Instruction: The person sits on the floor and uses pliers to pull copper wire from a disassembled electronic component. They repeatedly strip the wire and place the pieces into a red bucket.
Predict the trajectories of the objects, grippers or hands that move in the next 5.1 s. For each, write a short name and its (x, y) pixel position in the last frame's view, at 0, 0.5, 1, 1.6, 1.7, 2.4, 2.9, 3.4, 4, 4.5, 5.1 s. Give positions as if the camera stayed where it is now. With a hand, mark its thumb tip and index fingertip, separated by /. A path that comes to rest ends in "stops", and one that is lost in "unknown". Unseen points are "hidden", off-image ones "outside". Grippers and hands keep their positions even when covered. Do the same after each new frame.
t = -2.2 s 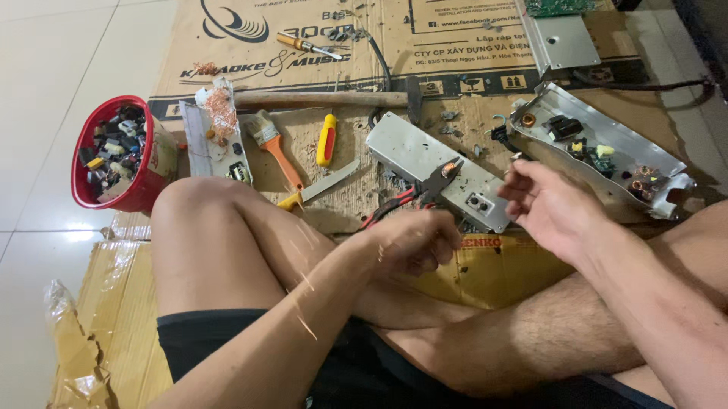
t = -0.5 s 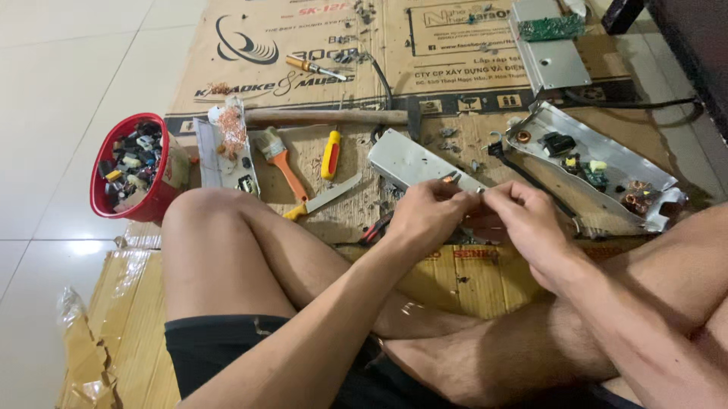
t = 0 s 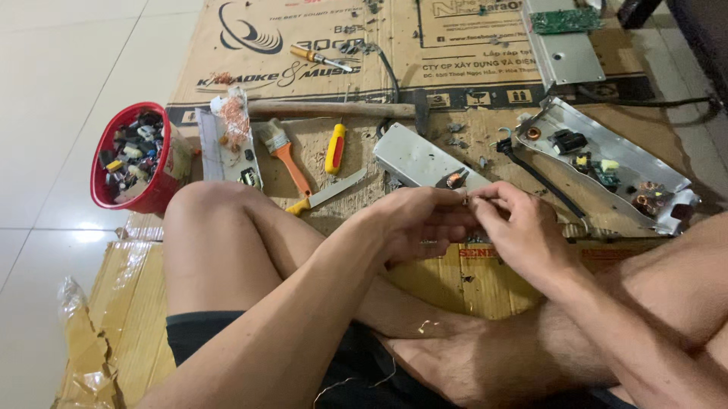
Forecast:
thin copper wire strand: (425, 327) (430, 330) (456, 335) (502, 337) (503, 336) (503, 350) (491, 348) (514, 304) (559, 270) (559, 271) (549, 337)
small white coil core: (468, 201) (464, 205) (453, 211) (456, 205) (457, 203) (453, 209) (451, 213) hidden hidden hidden (467, 198)
left hand: (463, 197)/(472, 210) (457, 195)/(462, 213) (449, 205)/(452, 222) (448, 200)/(452, 205) (450, 199)/(452, 203) (449, 203)/(447, 209) (452, 209)/(447, 206) (450, 206)/(451, 203) (467, 193)/(462, 197) (456, 207)/(453, 215) (467, 190)/(465, 192)
right hand: (477, 203)/(468, 201) (455, 220)/(449, 223) (459, 223)/(447, 221) (466, 219)/(452, 214) (469, 221)/(452, 214) (461, 216)/(453, 222) (476, 201)/(467, 211) (494, 186)/(494, 200) (517, 194)/(504, 206) (531, 190)/(525, 193) (472, 209)/(479, 199)

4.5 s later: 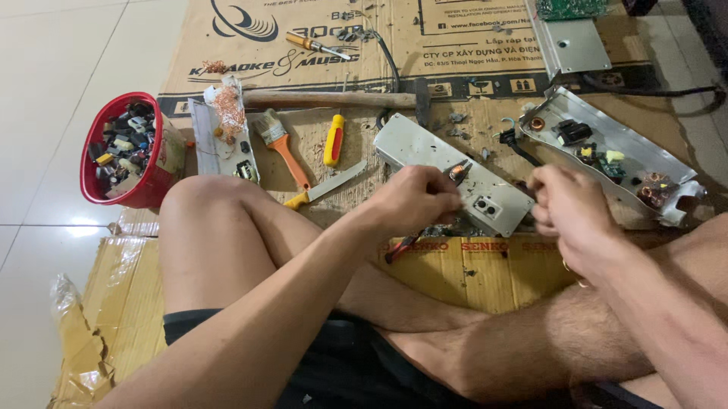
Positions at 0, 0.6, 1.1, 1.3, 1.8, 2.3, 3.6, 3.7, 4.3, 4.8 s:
thin copper wire strand: (568, 266) (557, 332) (565, 326) (618, 279) (595, 280) (568, 317) (577, 311) (582, 323) (585, 321) (598, 327)
small white coil core: hidden (472, 192) (476, 182) (475, 179) (473, 171) (471, 163) hidden hidden (452, 176) hidden
left hand: (462, 200)/(459, 209) (473, 183)/(471, 185) (475, 177)/(472, 178) (461, 192)/(462, 196) (440, 190)/(441, 189) (469, 154)/(469, 153) (473, 172)/(471, 172) (454, 176)/(456, 176) (449, 174)/(448, 174) (449, 192)/(451, 193)
right hand: (539, 183)/(533, 185) (479, 202)/(484, 192) (471, 211)/(464, 235) (520, 171)/(527, 191) (511, 176)/(510, 192) (479, 220)/(476, 247) (471, 222)/(461, 240) (476, 229)/(459, 243) (472, 245)/(474, 272) (464, 217)/(458, 223)

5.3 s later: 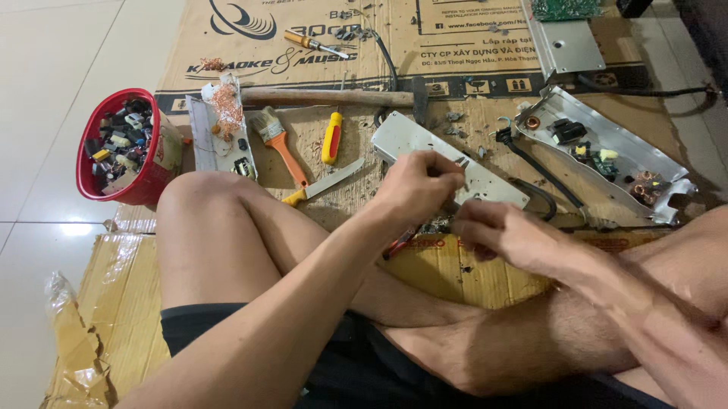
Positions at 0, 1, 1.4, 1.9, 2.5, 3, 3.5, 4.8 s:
thin copper wire strand: (586, 290) (519, 261) (565, 272) (569, 279) (560, 279) (564, 259) (586, 288) (559, 315)
small white coil core: hidden (475, 176) (466, 166) (463, 162) hidden hidden (459, 207) hidden
left hand: (466, 181)/(464, 176) (424, 178)/(422, 196) (462, 181)/(444, 179) (460, 179)/(453, 174) (443, 169)/(434, 163) (434, 177)/(431, 174) (458, 207)/(455, 206) (463, 181)/(458, 183)
right hand: (458, 227)/(452, 239) (504, 184)/(501, 198) (500, 178)/(497, 195) (495, 184)/(489, 197) (483, 196)/(480, 215) (480, 204)/(465, 211) (476, 189)/(483, 206) (504, 177)/(501, 188)

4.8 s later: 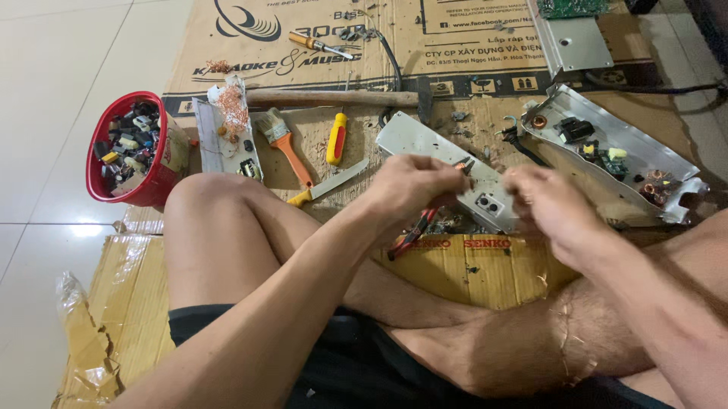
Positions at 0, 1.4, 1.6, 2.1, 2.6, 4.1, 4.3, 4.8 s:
thin copper wire strand: (566, 318) (492, 301) (494, 296) (473, 309) (467, 318) (481, 195) (479, 186) (497, 174)
left hand: (469, 182)/(463, 184) (463, 174)/(458, 177) (471, 182)/(468, 182) (468, 177)/(462, 179) (471, 174)/(466, 175) (474, 191)/(466, 192) (463, 179)/(453, 185) (483, 194)/(463, 200)
right hand: (511, 178)/(507, 189) (465, 184)/(468, 183) (464, 186)/(464, 196) (491, 180)/(475, 182) (481, 178)/(471, 185) (498, 182)/(495, 191) (491, 182)/(489, 195) (515, 166)/(511, 171)

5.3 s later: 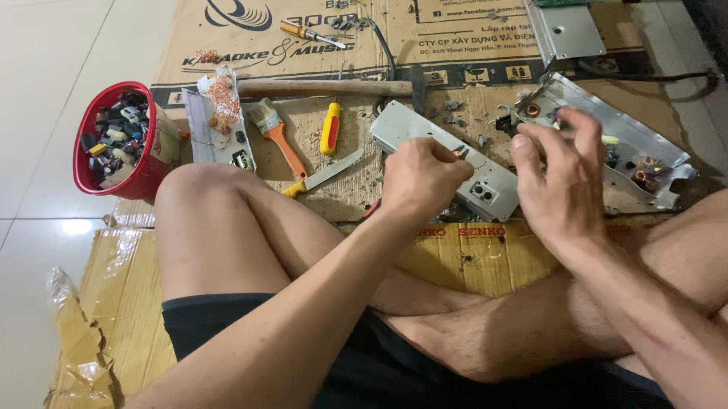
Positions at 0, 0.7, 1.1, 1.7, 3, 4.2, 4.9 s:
thin copper wire strand: (495, 148) (474, 161) (489, 158) (490, 149) (479, 165) (446, 135) (458, 166)
small white coil core: hidden hidden hidden (471, 150) hidden (418, 147) (277, 104)
left hand: (468, 167)/(461, 175) (470, 130)/(466, 145) (474, 154)/(468, 154) (469, 152)/(469, 142) (465, 156)/(462, 150) (414, 151)/(408, 154) (280, 110)/(279, 104)
right hand: (519, 142)/(524, 131) (477, 185)/(477, 204) (520, 152)/(504, 170) (505, 148)/(498, 160) (483, 178)/(482, 189) (479, 116)/(463, 132) (472, 162)/(461, 181)

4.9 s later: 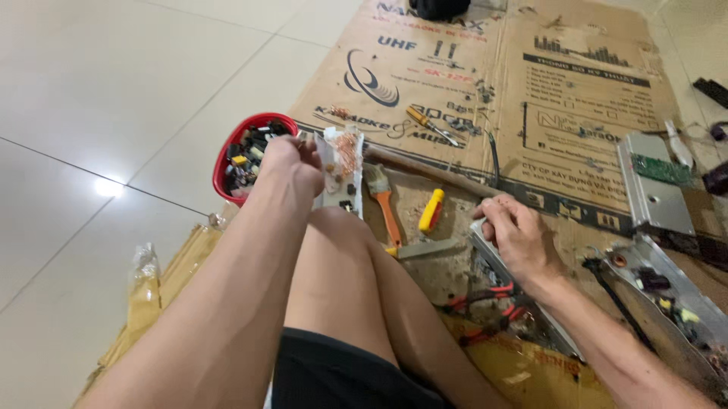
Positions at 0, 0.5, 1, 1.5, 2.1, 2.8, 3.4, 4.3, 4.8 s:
thin copper wire strand: (472, 207) (463, 215) (507, 240) (481, 247) (463, 222) hidden hidden (316, 132) (274, 119)
left hand: (305, 144)/(304, 139) (304, 145)/(296, 151) (532, 263)/(503, 285) (461, 126)/(461, 171) (468, 174)/(431, 194) (483, 226)/(489, 237) (455, 159)/(474, 200) (331, 144)/(341, 164) (283, 121)/(274, 123)
right hand: (486, 204)/(475, 221) (484, 199)/(468, 212) (534, 149)/(498, 177) (461, 218)/(446, 213) (467, 203)/(451, 198) (453, 184)/(431, 166) (458, 178)/(441, 153) (451, 169)/(446, 181) (483, 275)/(481, 280)

